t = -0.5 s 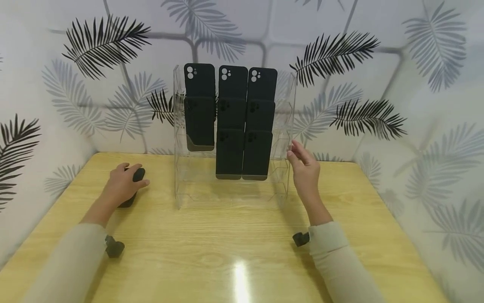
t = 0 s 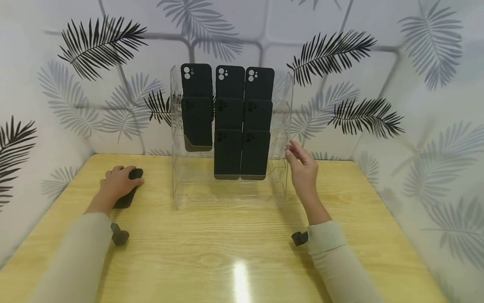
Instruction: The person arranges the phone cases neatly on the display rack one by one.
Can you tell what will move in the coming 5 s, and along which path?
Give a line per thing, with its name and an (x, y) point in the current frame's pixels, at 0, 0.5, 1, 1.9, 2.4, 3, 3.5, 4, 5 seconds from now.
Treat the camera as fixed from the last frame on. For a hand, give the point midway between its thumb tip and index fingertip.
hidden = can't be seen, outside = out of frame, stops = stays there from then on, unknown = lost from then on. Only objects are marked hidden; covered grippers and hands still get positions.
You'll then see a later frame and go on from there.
black phone case: (129, 189) (129, 188) (123, 187) (139, 167) (163, 149) (191, 133) (195, 139) (198, 149) (198, 153)
left hand: (149, 171) (149, 169) (143, 165) (156, 143) (176, 127) (200, 115) (206, 121) (210, 130) (209, 135)

